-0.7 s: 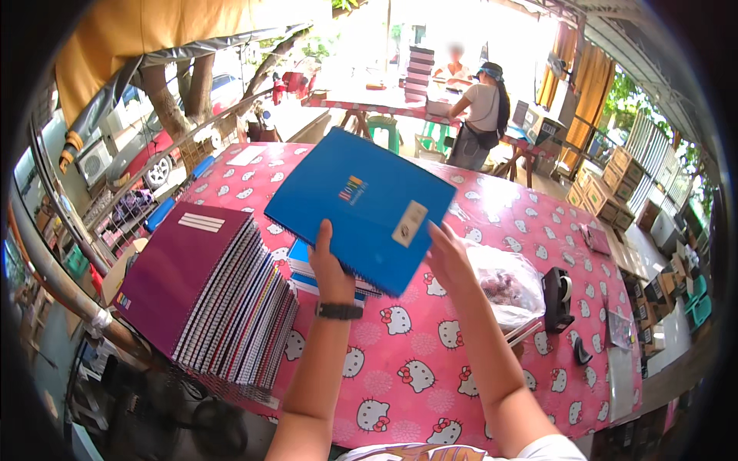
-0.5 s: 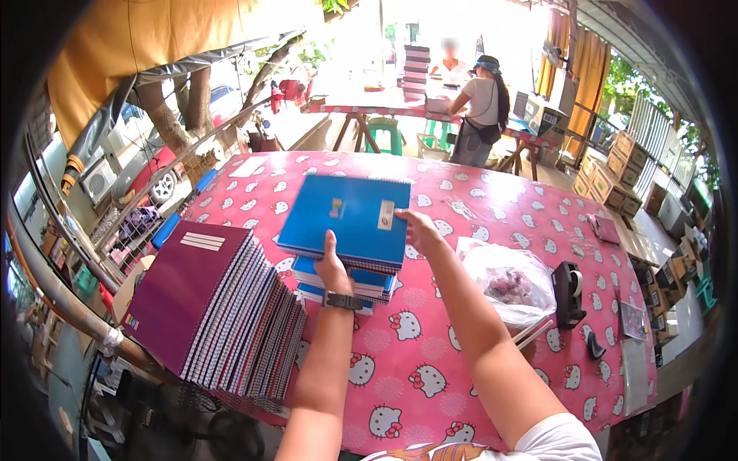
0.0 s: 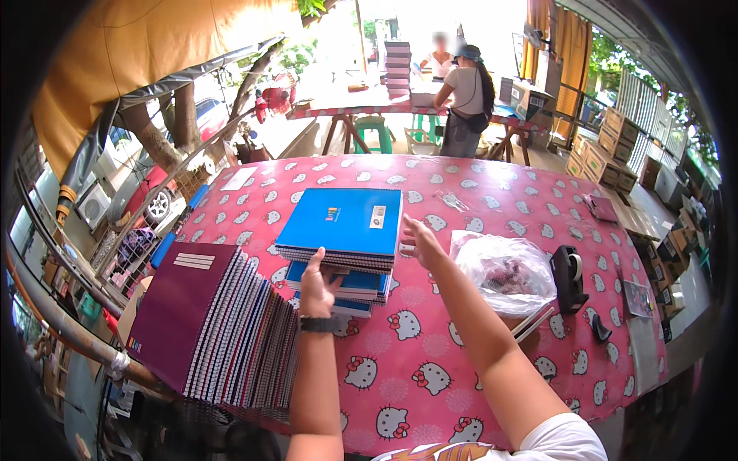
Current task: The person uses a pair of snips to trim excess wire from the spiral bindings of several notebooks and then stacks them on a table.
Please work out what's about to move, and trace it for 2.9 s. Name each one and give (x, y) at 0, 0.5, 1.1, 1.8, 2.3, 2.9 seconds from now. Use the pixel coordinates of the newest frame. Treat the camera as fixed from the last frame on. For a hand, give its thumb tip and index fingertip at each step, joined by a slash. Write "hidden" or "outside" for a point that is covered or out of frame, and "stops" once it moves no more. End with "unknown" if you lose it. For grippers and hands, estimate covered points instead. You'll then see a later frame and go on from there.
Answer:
blue-handled snips: hidden (513, 385) (494, 383) (249, 381) (231, 375) (366, 450)
left hand: (319, 249)/(327, 251) (322, 405)/(328, 398) (313, 437)/(308, 426) (195, 393)/(185, 388) (195, 401)/(185, 392) outside
right hand: (403, 221)/(401, 224) (511, 401)/(530, 372) (496, 395)/(499, 383) (264, 393)/(251, 372) (248, 392)/(231, 365) (367, 458)/(362, 449)

